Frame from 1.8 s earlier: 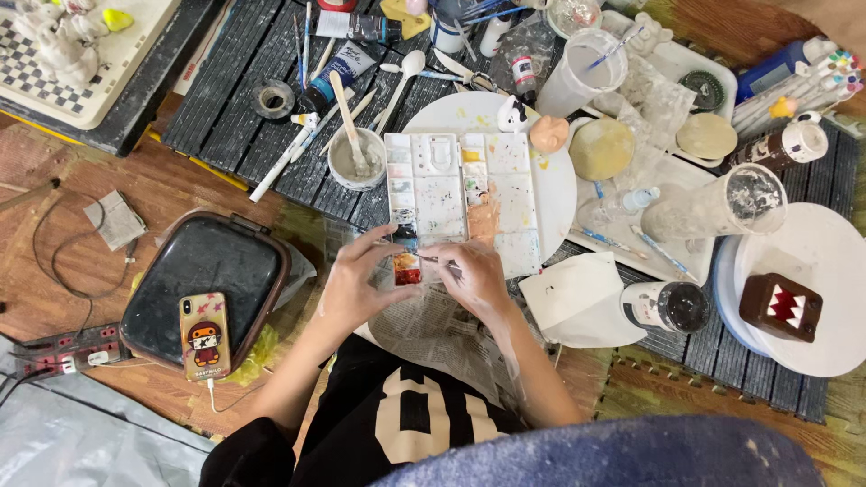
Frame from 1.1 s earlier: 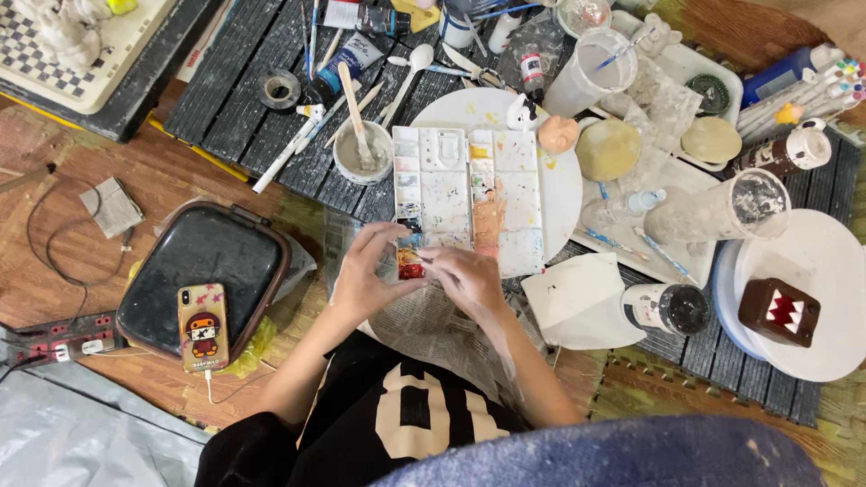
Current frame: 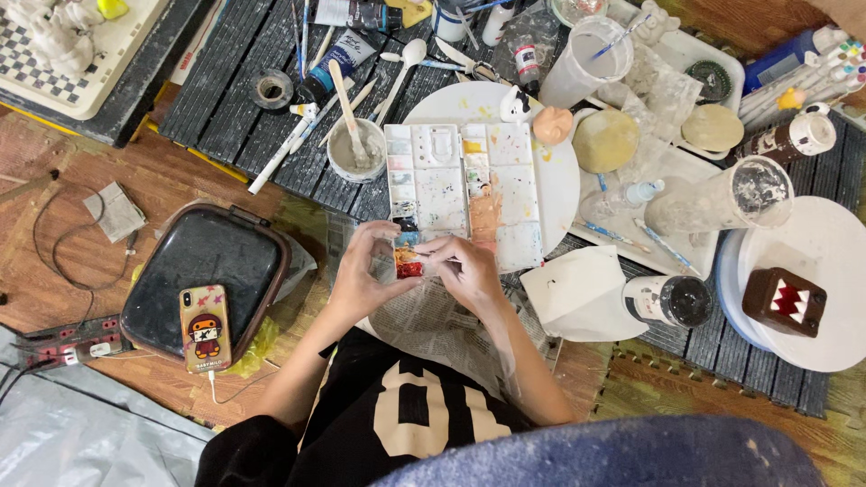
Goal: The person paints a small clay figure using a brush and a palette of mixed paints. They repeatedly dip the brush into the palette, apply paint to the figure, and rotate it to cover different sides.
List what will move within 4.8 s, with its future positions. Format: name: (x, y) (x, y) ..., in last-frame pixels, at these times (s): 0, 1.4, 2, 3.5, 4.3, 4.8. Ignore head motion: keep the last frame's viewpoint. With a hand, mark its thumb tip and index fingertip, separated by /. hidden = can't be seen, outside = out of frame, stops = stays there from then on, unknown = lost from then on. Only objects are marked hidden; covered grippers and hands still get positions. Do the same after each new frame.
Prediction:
thin metal-tipped paint tool: (436, 257) (436, 255) (443, 254) (442, 248) (442, 247) (455, 250)
left hand: (418, 281)/(397, 232) (419, 281)/(399, 234) (421, 283)/(400, 239) (423, 286)/(404, 242) (423, 280)/(406, 239) (415, 257)/(415, 235)
right hand: (433, 257)/(440, 260) (438, 258)/(444, 257) (444, 251)/(455, 251) (445, 247)/(457, 246) (443, 244)/(455, 246) (453, 254)/(466, 249)

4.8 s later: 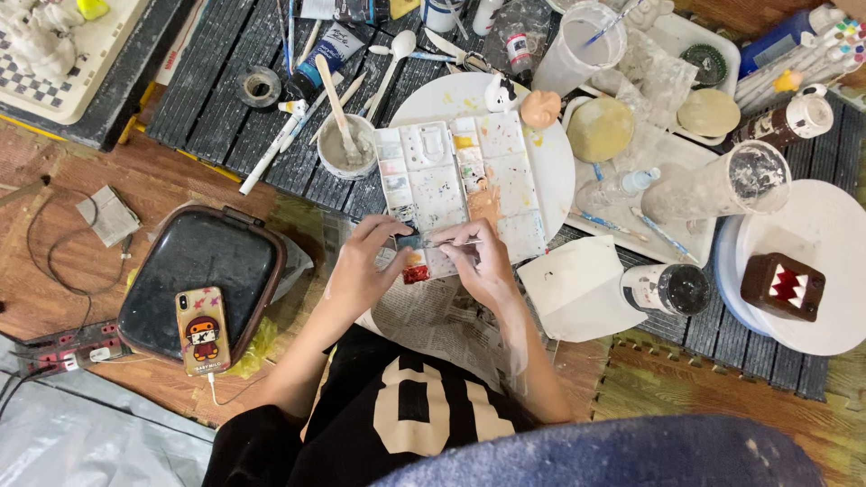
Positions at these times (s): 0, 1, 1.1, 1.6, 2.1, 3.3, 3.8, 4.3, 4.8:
thin metal-tipped paint tool: (449, 242) (440, 251) (440, 251) (443, 246) (463, 242) (468, 241) stops
left hand: (409, 251)/(407, 229) (397, 246)/(388, 225) (396, 246)/(388, 226) (397, 246)/(388, 226) (405, 250)/(399, 229) (407, 250)/(416, 238) (406, 240)/(408, 226) (407, 234)/(408, 222) (404, 249)/(415, 238)
right hand: (448, 246)/(461, 241) (434, 250)/(451, 252) (436, 250)/(453, 253) (438, 247)/(452, 252) (457, 243)/(473, 240) (459, 239)/(478, 238) (456, 242)/(473, 237) (460, 241)/(476, 238) (464, 243)/(480, 240)

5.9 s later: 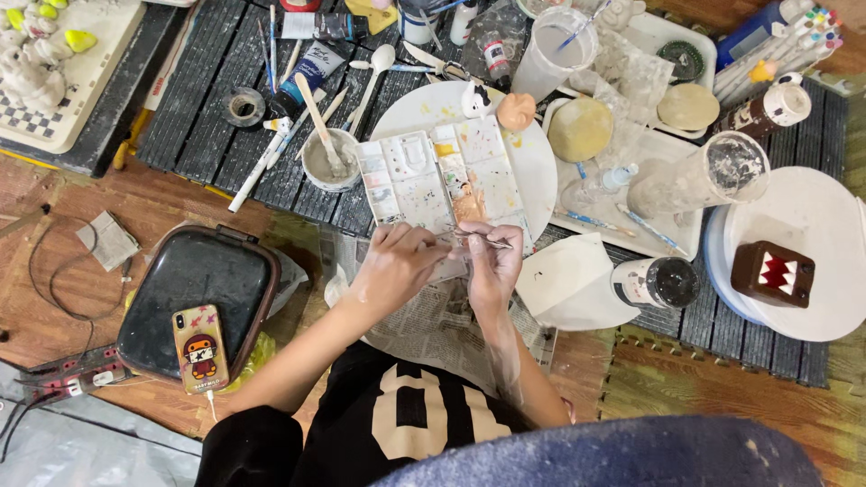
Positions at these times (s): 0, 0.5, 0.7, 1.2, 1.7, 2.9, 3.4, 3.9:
thin metal-tipped paint tool: (476, 239) (470, 242) (471, 243) (441, 248) (435, 261) (434, 261) (431, 255) (417, 264)
left hand: (436, 264)/(444, 254) (420, 252)/(422, 249) (428, 252)/(427, 247) (397, 258)/(385, 234) (417, 287)/(376, 228) (411, 283)/(378, 235) (415, 283)/(378, 221) (412, 285)/(375, 216)
right hand: (475, 240)/(490, 233) (464, 242)/(479, 237) (465, 242)/(480, 237) (440, 248)/(455, 244) (424, 256)/(439, 252) (433, 255)/(434, 265) (424, 251)/(430, 237) (420, 261)/(419, 262)

